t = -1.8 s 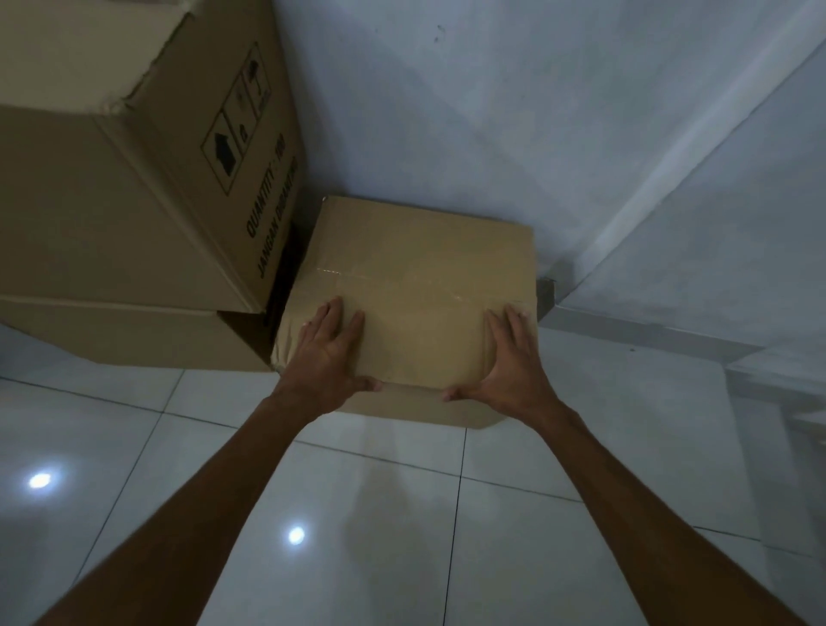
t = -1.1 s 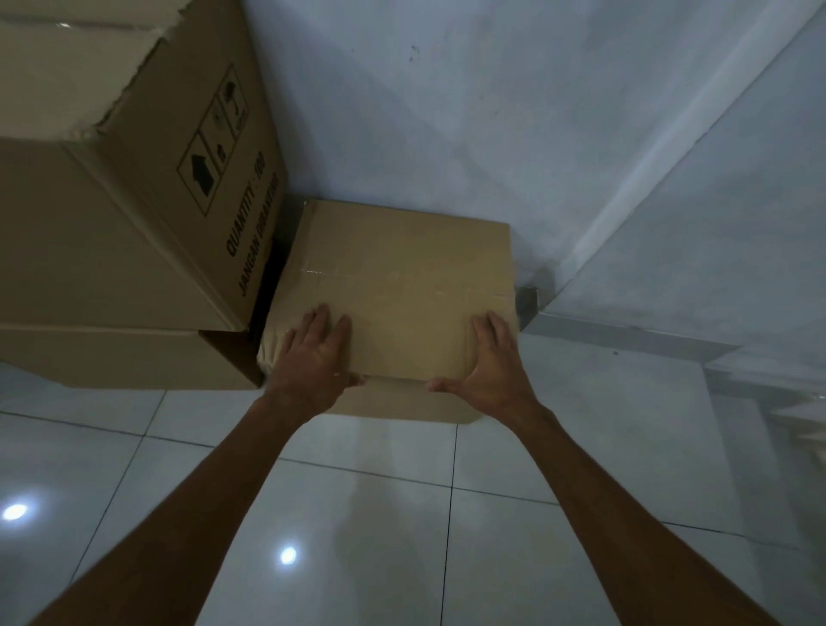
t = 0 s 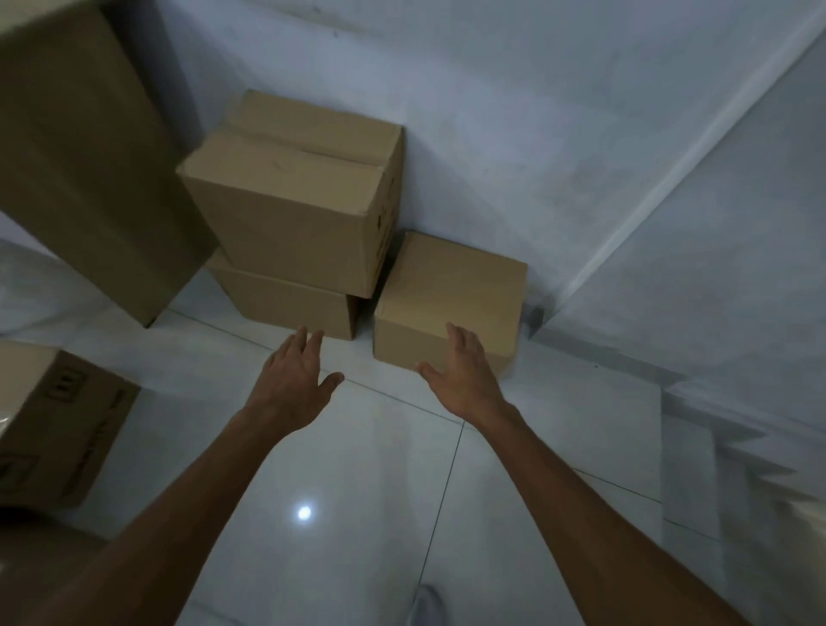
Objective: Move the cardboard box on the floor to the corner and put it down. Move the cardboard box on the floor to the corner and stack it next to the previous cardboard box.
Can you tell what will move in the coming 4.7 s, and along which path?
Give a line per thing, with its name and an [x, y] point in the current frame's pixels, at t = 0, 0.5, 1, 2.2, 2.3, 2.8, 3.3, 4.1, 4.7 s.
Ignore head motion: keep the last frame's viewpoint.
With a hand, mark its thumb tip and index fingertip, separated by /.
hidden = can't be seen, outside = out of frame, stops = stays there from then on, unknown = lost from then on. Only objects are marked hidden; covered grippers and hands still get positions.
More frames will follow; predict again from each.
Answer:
cardboard box with clear-taped seam: [45, 568] [45, 568] [45, 568] [45, 568] [45, 568] [9, 586] [28, 597] [69, 604] [125, 578]
left hand: [340, 370]/[314, 325] [176, 542]/[135, 471] outside outside outside outside outside outside outside
right hand: [418, 359]/[454, 321] [281, 504]/[342, 435] outside/[207, 563] outside outside outside outside outside outside

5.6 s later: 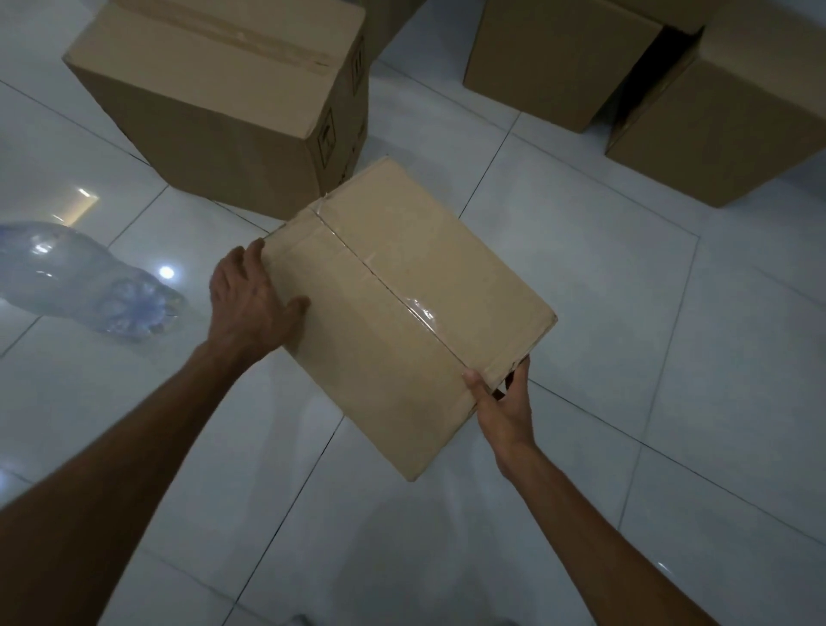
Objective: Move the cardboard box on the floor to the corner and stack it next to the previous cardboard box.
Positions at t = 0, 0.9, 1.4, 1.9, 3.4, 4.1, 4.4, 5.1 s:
cardboard box with clear-taped seam: [400, 303] [417, 308] [433, 313] [573, 273] outside outside outside outside
left hand: [312, 295]/[257, 244] [321, 328]/[263, 315] [361, 318]/[306, 302] [544, 236]/[433, 209] outside outside outside outside
right hand: [464, 369]/[517, 340] [527, 324]/[536, 323] [515, 325]/[540, 315] [760, 278]/[751, 272] outside outside outside outside

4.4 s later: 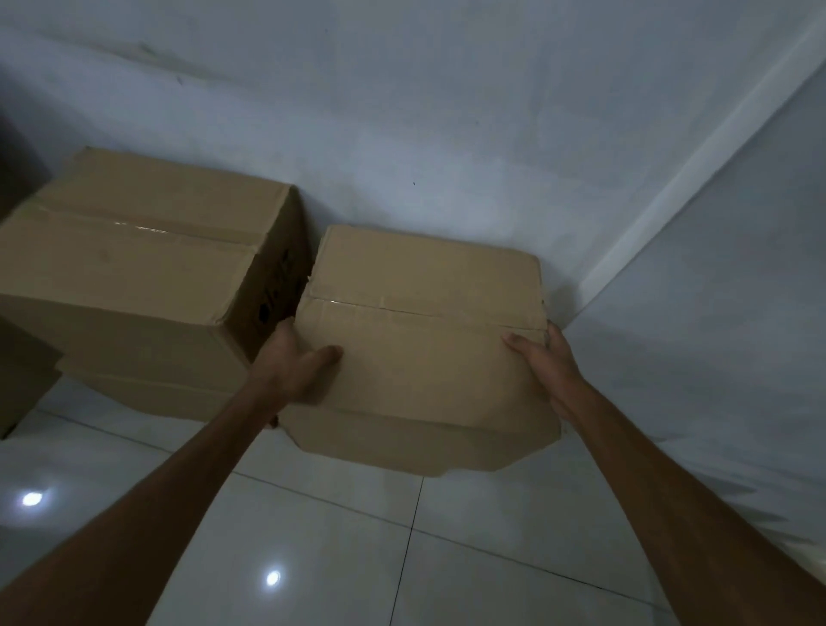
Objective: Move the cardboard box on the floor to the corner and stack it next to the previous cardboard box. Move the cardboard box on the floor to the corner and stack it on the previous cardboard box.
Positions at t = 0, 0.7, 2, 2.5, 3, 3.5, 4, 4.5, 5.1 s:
left hand: [341, 346]/[303, 321] [334, 320]/[297, 297] [78, 485]/[33, 421] outside outside outside outside outside outside
right hand: [500, 331]/[518, 316] [494, 323]/[516, 310] [299, 428]/[356, 368] outside/[56, 497] outside outside outside outside outside

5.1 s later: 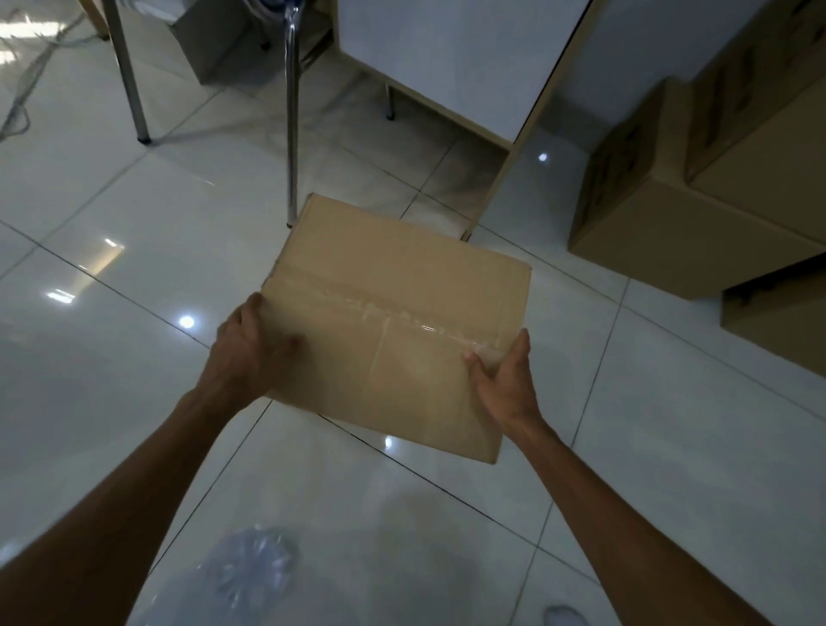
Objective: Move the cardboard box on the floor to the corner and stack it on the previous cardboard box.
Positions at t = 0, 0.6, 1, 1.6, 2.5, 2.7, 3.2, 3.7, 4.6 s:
printed cardboard box with brown tape: [387, 325] [409, 332] [490, 332] outside outside outside outside outside outside
left hand: [308, 333]/[261, 306] [334, 347]/[279, 311] [452, 366]/[352, 315] outside unknown
right hand: [463, 348]/[523, 327] [492, 339]/[530, 330] [625, 344]/[677, 313] outside unknown

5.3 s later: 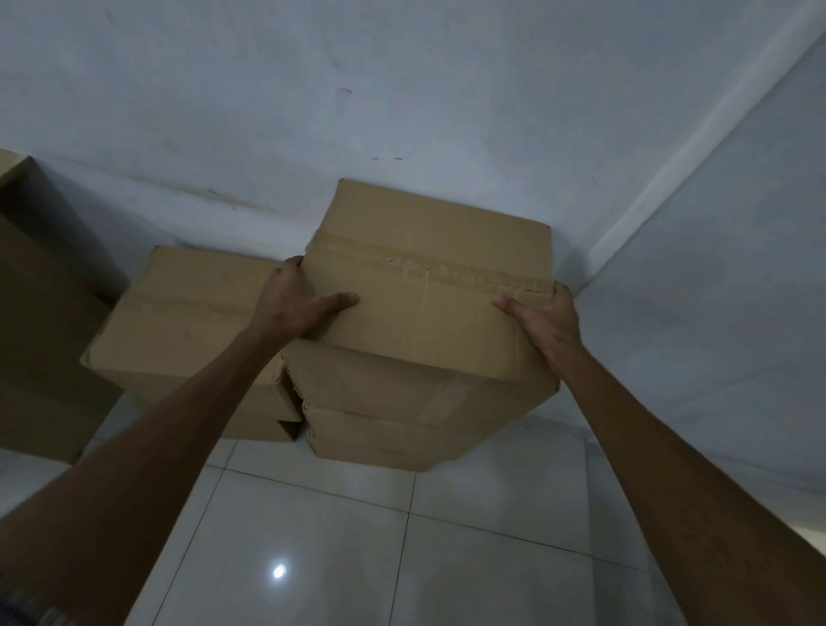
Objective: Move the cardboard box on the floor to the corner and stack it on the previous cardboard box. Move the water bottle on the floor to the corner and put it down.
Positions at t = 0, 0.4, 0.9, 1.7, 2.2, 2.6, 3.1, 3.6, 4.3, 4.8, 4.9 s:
printed cardboard box with brown tape: [423, 303] [420, 305] [417, 302] [460, 268] stops
left hand: [361, 292]/[312, 266] [368, 295]/[306, 269] [344, 311]/[287, 273] [154, 462]/[84, 403] outside outside outside outside outside outside outside
right hand: [493, 295]/[536, 280] [496, 294]/[543, 285] [499, 296]/[551, 275] [285, 416]/[356, 346] outside/[148, 521] outside outside outside outside outside outside

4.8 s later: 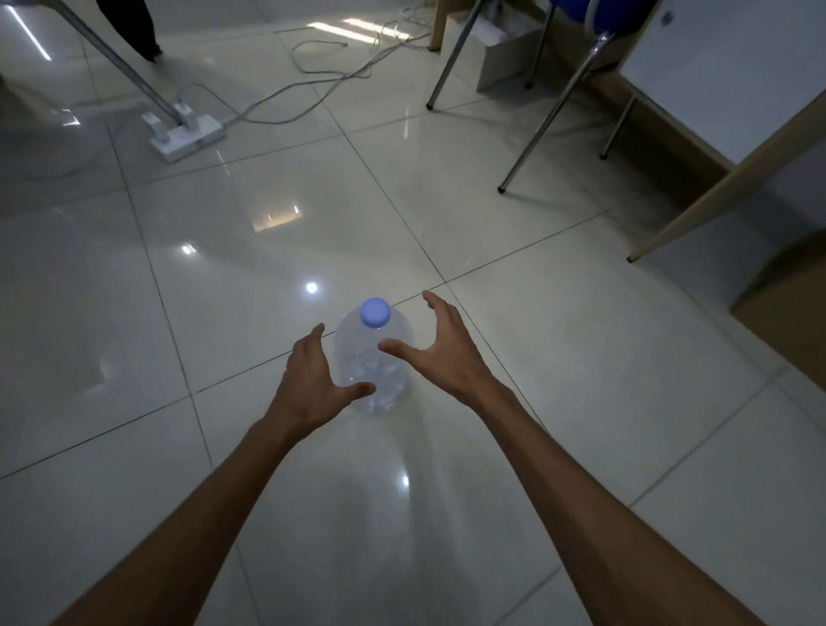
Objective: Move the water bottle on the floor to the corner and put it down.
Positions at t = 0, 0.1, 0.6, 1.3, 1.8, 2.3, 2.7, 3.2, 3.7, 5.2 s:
clear plastic bottle with blue cap: [374, 356] [374, 356] [373, 351] [413, 347] [701, 355] outside outside outside outside outside
left hand: [376, 385]/[318, 324] [377, 382]/[323, 320] [386, 383]/[369, 329] [441, 390]/[408, 313] outside outside outside outside outside outside
right hand: [383, 341]/[427, 290] [372, 340]/[414, 288] [345, 361]/[374, 310] [399, 360]/[428, 298] outside outside outside outside outside outside

